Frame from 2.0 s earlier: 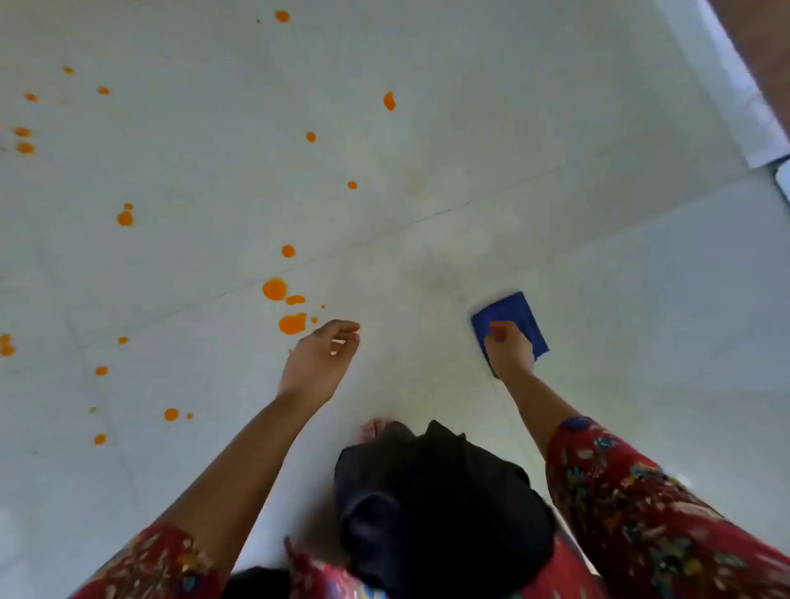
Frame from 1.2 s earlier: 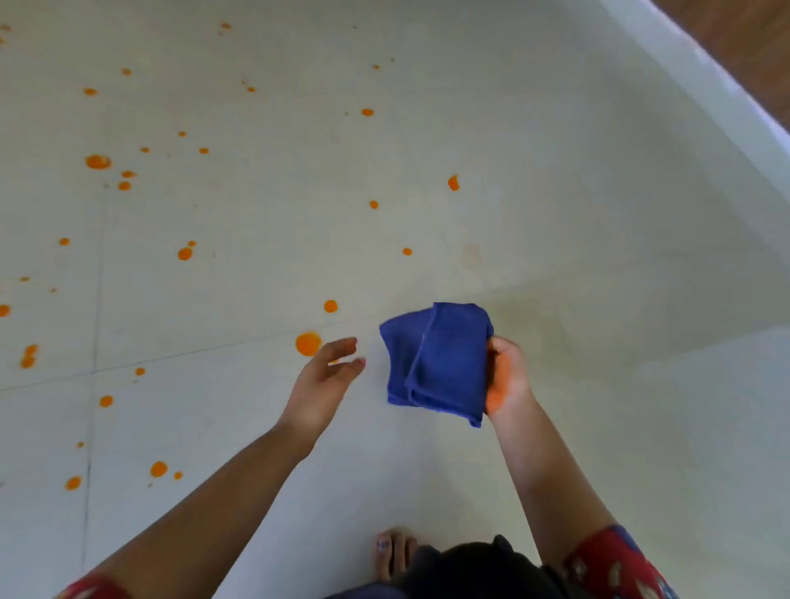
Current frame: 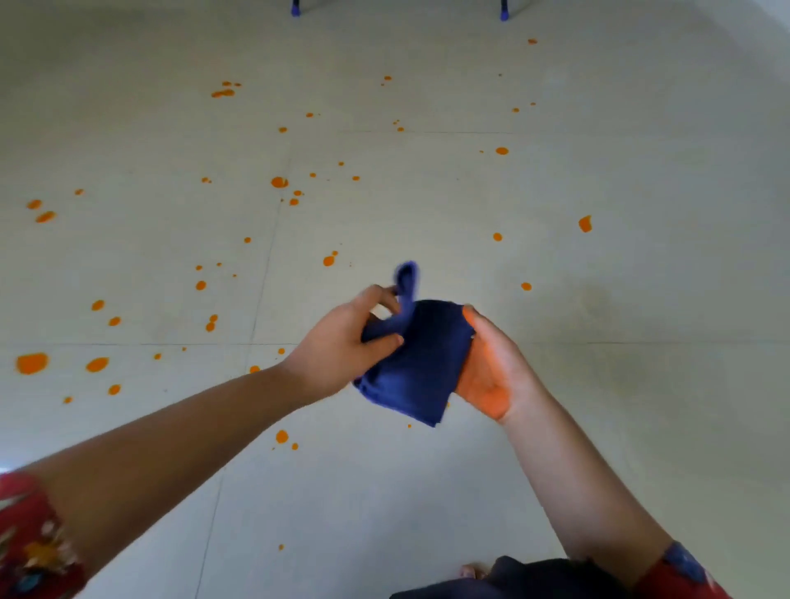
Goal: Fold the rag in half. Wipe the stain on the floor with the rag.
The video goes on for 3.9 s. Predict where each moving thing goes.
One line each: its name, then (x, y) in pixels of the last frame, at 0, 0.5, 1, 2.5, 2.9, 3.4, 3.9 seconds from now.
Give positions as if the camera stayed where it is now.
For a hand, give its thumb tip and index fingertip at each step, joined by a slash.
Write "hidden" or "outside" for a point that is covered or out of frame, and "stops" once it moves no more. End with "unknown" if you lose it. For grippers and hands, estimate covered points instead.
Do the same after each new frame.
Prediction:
blue cloth rag: (417, 356) (314, 375) (287, 358) (246, 340) (233, 432) (245, 508) (325, 556)
left hand: (404, 339)/(408, 311) (296, 319)/(322, 318) (236, 312)/(263, 323) (235, 320)/(253, 323) (164, 429)/(187, 424) (159, 575)/(193, 554) outside/(165, 544)
right hand: (457, 310)/(425, 310) (328, 321)/(308, 317) (353, 347)/(338, 353) (339, 306)/(327, 300) (270, 405)/(264, 398) (307, 523)/(250, 546) outside/(274, 569)

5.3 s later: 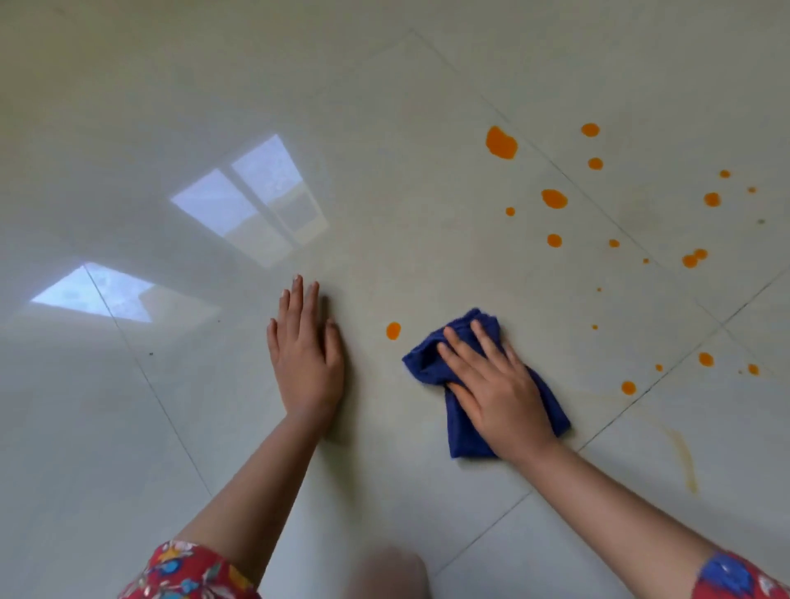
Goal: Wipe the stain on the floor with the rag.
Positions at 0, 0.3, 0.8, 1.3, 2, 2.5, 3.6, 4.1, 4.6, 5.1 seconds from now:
blue cloth rag: (486, 388) (422, 318) (461, 288) (537, 394) (603, 448) (617, 505) (766, 399) (708, 395) (710, 389) (763, 361)
left hand: (326, 323)/(312, 284) (324, 323)/(314, 286) (358, 315)/(351, 273) (444, 290)/(445, 251) (520, 346)/(523, 301) (519, 347)/(526, 301) (517, 348)/(526, 302) (522, 349)/(523, 306) (554, 349)/(562, 311) (611, 357)/(621, 326)
right hand: (450, 372)/(442, 338) (393, 311)/(390, 282) (432, 275)/(439, 244) (509, 386)/(496, 344) (570, 441)/(555, 393) (579, 513)/(554, 470) (735, 367)/(745, 336) (673, 374)/(677, 322) (641, 380)/(663, 331) (721, 355)/(713, 321)

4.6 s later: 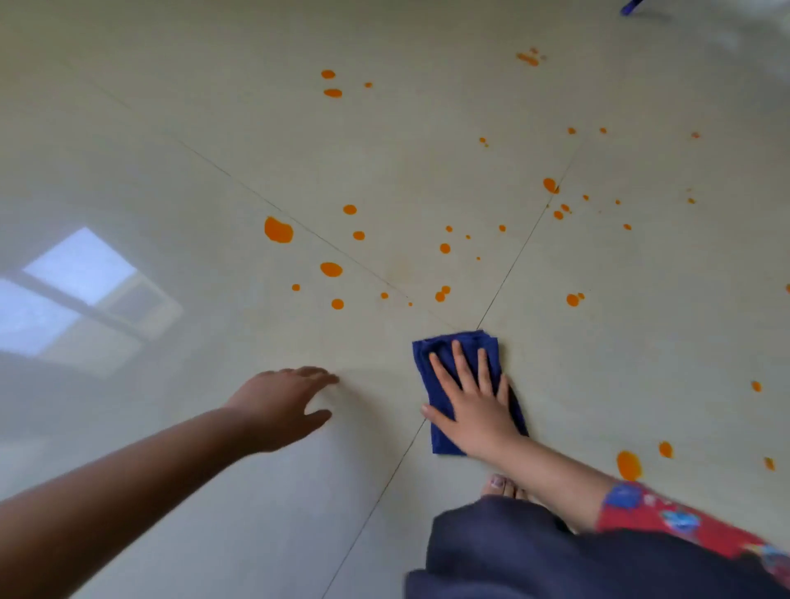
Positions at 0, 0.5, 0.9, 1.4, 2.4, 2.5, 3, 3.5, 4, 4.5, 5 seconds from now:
blue cloth rag: (468, 392) (501, 357) (481, 340) (463, 286) (392, 338) (396, 356) (347, 322) (288, 253) (283, 222) (284, 210) (365, 192)
left hand: (337, 402)/(346, 364) (373, 397)/(386, 366) (356, 290)/(353, 259) (287, 287)/(278, 254) (244, 281)/(226, 254) (244, 282)/(227, 256) (246, 285)/(230, 257) (215, 266)/(203, 231) stops
right hand: (422, 401)/(433, 355) (475, 362)/(468, 336) (456, 347)/(445, 321) (435, 299)/(425, 269) (370, 356)/(345, 331) (370, 381)/(343, 353) (321, 343)/(299, 315) (259, 261)/(247, 238) (255, 227)/(246, 205) (256, 213)/(248, 191) (341, 184)/(343, 168)

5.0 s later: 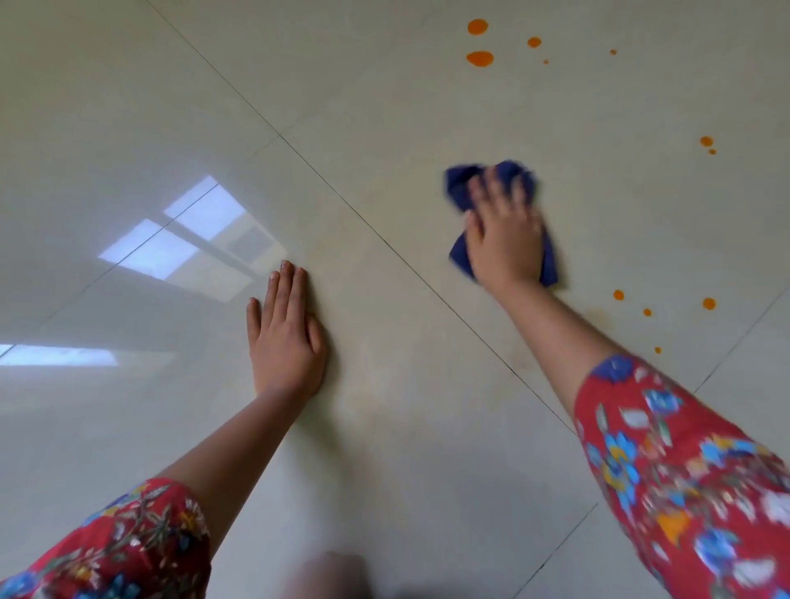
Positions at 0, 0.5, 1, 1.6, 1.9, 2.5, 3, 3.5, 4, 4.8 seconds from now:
blue cloth rag: (500, 225) (408, 225) (489, 274) (436, 367) (491, 406) (545, 428) (575, 433) (602, 403) (610, 380) (645, 349)
left hand: (305, 318)/(295, 270) (307, 315)/(298, 271) (332, 315)/(328, 275) (314, 318)/(327, 275) (317, 324)/(328, 279) (487, 340)/(499, 292) (501, 339)/(509, 291) (499, 337)/(505, 285) (494, 334)/(499, 285) (478, 322)/(500, 283)
right hand: (469, 214)/(475, 185) (375, 231)/(364, 199) (457, 278)/(449, 242) (394, 381)/(378, 341) (455, 416)/(434, 380) (505, 423)/(502, 377) (538, 424)/(543, 377) (563, 397)/(567, 354) (571, 375)/(571, 332) (599, 337)/(608, 297)

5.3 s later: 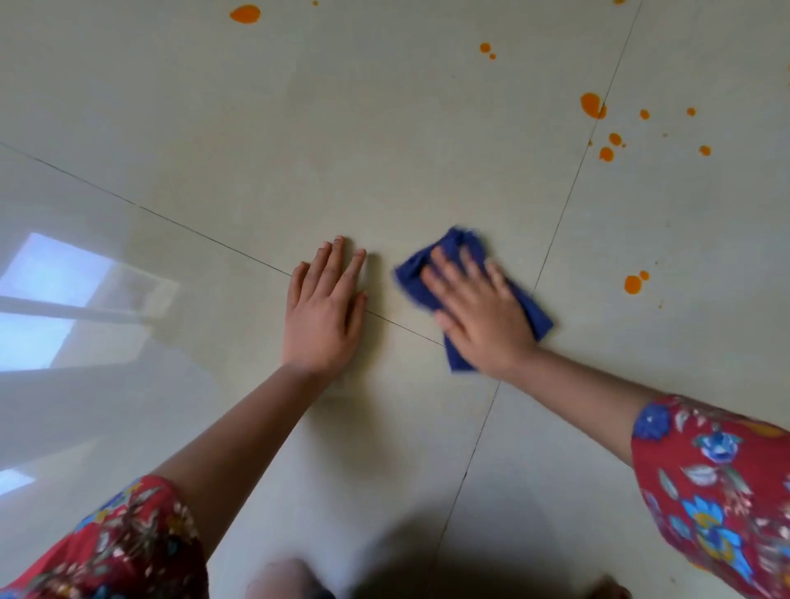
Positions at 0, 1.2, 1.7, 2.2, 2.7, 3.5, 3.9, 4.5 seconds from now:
blue cloth rag: (473, 300) (643, 492) (670, 521) (703, 524) (707, 459) (769, 553) (652, 555) (731, 580)
left hand: (360, 291)/(357, 251) (617, 445)/(614, 386) (620, 457)/(626, 393) (618, 459)/(621, 394) (616, 447)/(619, 392) (583, 416)/(582, 369) (601, 439)/(603, 405) (653, 468)/(661, 402)
right hand: (434, 309)/(426, 266) (605, 486)/(613, 437) (633, 510)/(642, 464) (667, 511)/(680, 470) (673, 453)/(677, 412) (728, 530)/(741, 488) (614, 561)/(607, 516) (690, 563)/(706, 518)

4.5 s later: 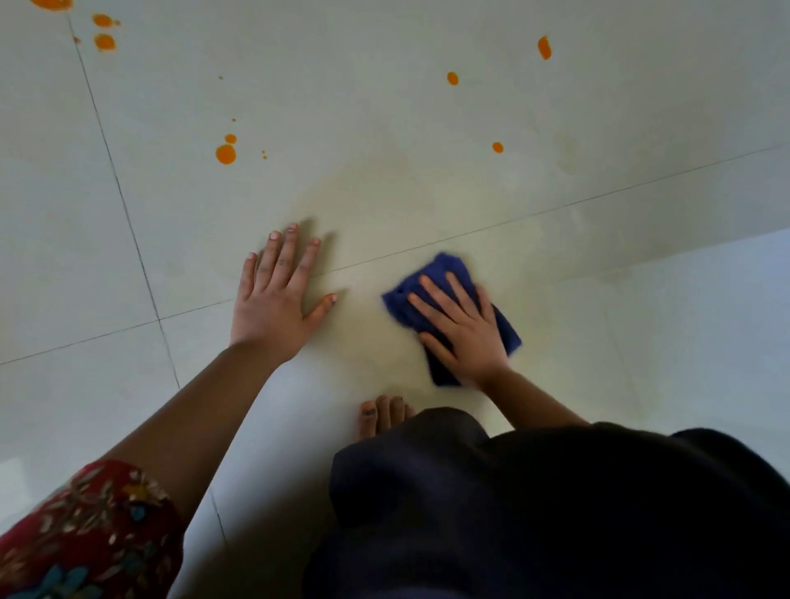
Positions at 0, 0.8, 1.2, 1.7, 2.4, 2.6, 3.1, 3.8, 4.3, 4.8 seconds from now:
blue cloth rag: (451, 319) (443, 197) (381, 217) (367, 213) (301, 208) (322, 243) (295, 200) (226, 153) (281, 117) (304, 116)
left hand: (331, 293)/(309, 237) (264, 279)/(230, 232) (195, 270)/(151, 230) (195, 266)/(149, 223) (140, 243)/(151, 173) (140, 217)/(149, 151) (134, 202)/(120, 136) (100, 204)/(85, 134) (115, 222)/(101, 156) (112, 233)/(111, 177)
right hand: (423, 330)/(417, 291) (412, 189)/(421, 155) (352, 229)/(339, 195) (336, 230)/(318, 193) (266, 224)/(247, 195) (302, 271)/(266, 249) (278, 205)/(270, 187) (192, 167)/(177, 132) (250, 114)/(258, 80) (271, 98)/(295, 71)

